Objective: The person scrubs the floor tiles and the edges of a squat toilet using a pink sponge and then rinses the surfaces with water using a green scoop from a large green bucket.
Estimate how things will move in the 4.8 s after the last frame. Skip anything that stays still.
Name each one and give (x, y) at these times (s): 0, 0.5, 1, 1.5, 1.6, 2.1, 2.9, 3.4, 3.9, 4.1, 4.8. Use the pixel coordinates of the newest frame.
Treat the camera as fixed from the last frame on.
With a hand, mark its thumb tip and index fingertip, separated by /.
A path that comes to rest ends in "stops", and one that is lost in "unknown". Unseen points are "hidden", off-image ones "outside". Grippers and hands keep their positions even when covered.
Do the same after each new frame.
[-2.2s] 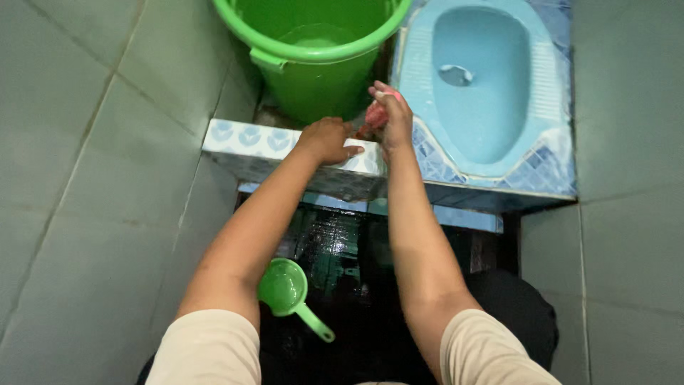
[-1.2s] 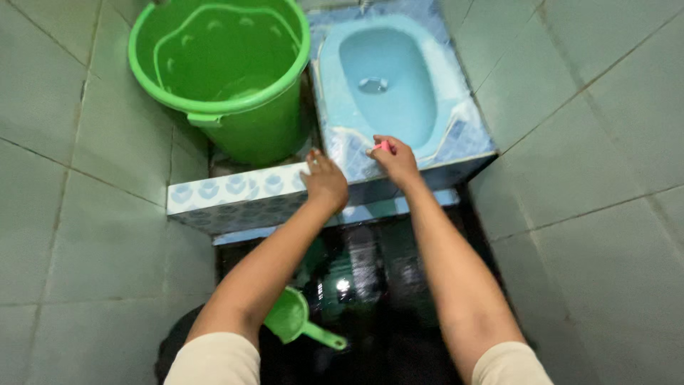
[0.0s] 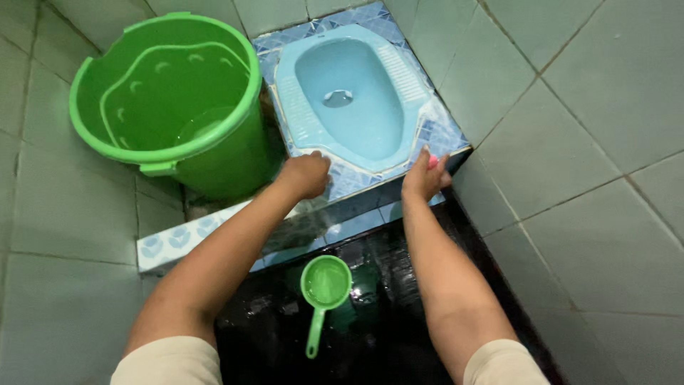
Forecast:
pink scrub brush: (433, 163) (348, 191) (348, 195) (339, 201) (360, 191) (343, 204) (378, 189) (373, 195) (352, 206) (379, 196) (360, 207)
left hand: (327, 179)/(321, 170) (312, 184)/(308, 173) (318, 183)/(313, 173) (315, 187)/(307, 179) (312, 189)/(306, 179) (309, 185)/(299, 185) (316, 182)/(301, 184) (319, 180)/(302, 185) (323, 181)/(306, 184) (322, 183)/(317, 178) (320, 178)/(331, 169)
right hand: (420, 150)/(441, 150) (364, 183)/(374, 187) (358, 189)/(370, 191) (346, 197)/(345, 194) (373, 186)/(364, 181) (355, 199)/(348, 194) (387, 186)/(377, 179) (384, 195)/(373, 191) (364, 202)/(354, 199) (390, 196)/(381, 194) (374, 200)/(364, 203)

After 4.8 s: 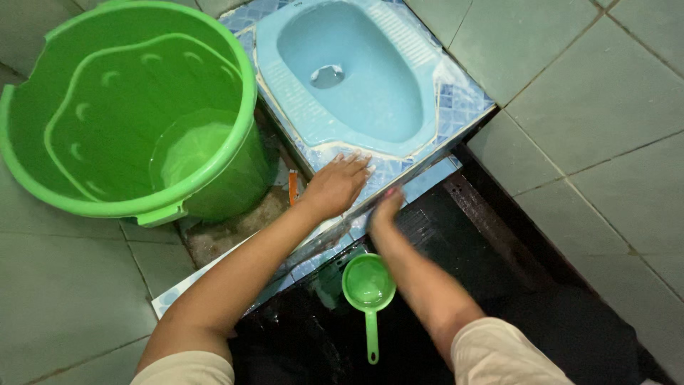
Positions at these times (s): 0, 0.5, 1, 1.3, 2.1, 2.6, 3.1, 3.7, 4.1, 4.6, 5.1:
pink scrub brush: (390, 194) (414, 175) (418, 172) (367, 208) (385, 196) (368, 208) (424, 169) (422, 168) (460, 138) (478, 126) (472, 127)
left hand: (363, 182)/(371, 167) (359, 181)/(371, 169) (357, 179)/(372, 167) (358, 179)/(374, 167) (359, 180)/(373, 165) (359, 179)/(376, 163) (382, 170)/(395, 152) (419, 148)/(431, 127) (430, 133)/(437, 116) (435, 134)/(447, 119) (440, 134)/(455, 113)
right hand: (403, 182)/(394, 188) (426, 169)/(416, 175) (427, 165)/(418, 166) (376, 199)/(368, 207) (387, 190)/(378, 182) (377, 201)/(366, 194) (430, 164)/(415, 153) (433, 156)/(423, 158) (460, 136)/(467, 137) (475, 121)/(488, 124) (472, 132)/(484, 129)

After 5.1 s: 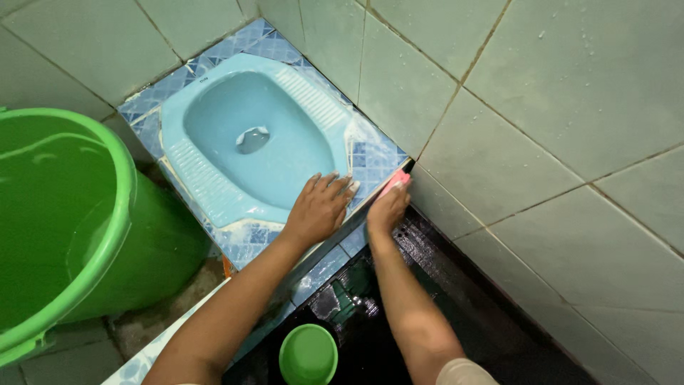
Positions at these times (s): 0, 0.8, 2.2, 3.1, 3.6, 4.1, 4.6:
pink scrub brush: (395, 183) (383, 199) (387, 195) (371, 205) (367, 208) (383, 195) (392, 185)
right hand: (394, 190)/(409, 182) (387, 198)/(375, 204) (403, 186)/(383, 189) (381, 198)/(375, 192) (375, 202)/(371, 193) (393, 191)/(383, 184) (408, 176)/(389, 167)

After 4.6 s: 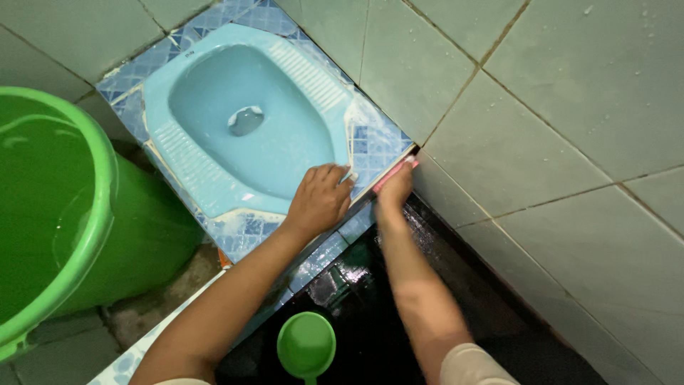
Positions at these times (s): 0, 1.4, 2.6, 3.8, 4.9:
pink scrub brush: (395, 172) (377, 197) (376, 197) (375, 200) (383, 187)
right hand: (412, 163)/(392, 154) (387, 184)/(368, 182) (385, 180)/(369, 178) (389, 179)/(376, 183) (409, 166)/(384, 166)

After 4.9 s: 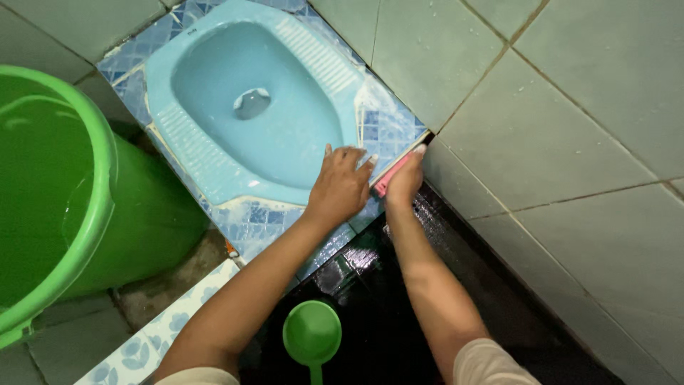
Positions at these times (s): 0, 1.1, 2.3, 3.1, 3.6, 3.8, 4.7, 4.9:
pink scrub brush: (395, 171) (361, 208) (359, 214) (392, 187) (395, 181) (402, 176) (381, 190) (414, 152)
left hand: (364, 181)/(373, 158) (337, 193)/(343, 171) (341, 192)/(346, 169) (348, 187)/(353, 166) (350, 183)/(355, 162) (352, 183)/(356, 162) (350, 182)/(354, 161) (342, 184)/(348, 162)
right hand: (424, 149)/(397, 149) (368, 204)/(362, 201) (361, 209)/(357, 209) (398, 176)/(387, 179) (404, 166)/(390, 166) (405, 177)/(407, 165) (380, 192)/(395, 181) (414, 143)/(440, 135)

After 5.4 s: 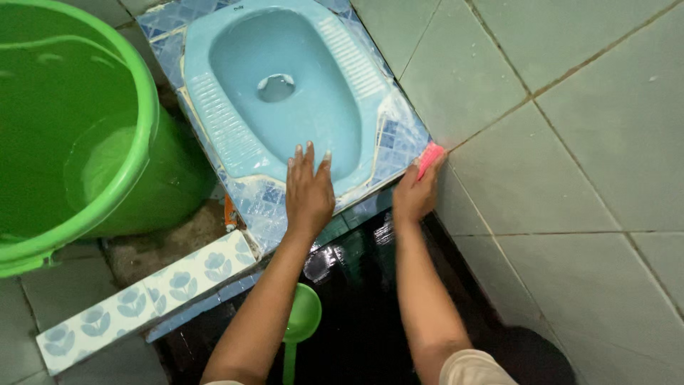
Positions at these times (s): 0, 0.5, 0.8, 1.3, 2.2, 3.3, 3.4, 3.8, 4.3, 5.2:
pink scrub brush: (429, 159) (309, 245) (336, 228) (312, 243) (323, 236) (380, 200) (343, 234) (287, 276) (360, 280) (349, 274)
left hand: (322, 175)/(328, 153) (281, 227)/(287, 199) (261, 262)/(256, 238) (222, 322)/(214, 278) (256, 273)/(254, 248) (283, 254)/(293, 222) (271, 260)/(281, 228) (271, 322)/(267, 310) (302, 312)/(300, 306) (331, 289)/(334, 294)
right hand: (414, 162)/(447, 153) (306, 252)/(332, 225) (319, 244)/(342, 214) (300, 258)/(313, 223) (318, 241)/(330, 213) (367, 214)/(393, 186) (332, 240)/(351, 213) (290, 290)/(293, 253) (363, 270)/(349, 267) (340, 267)/(341, 265)

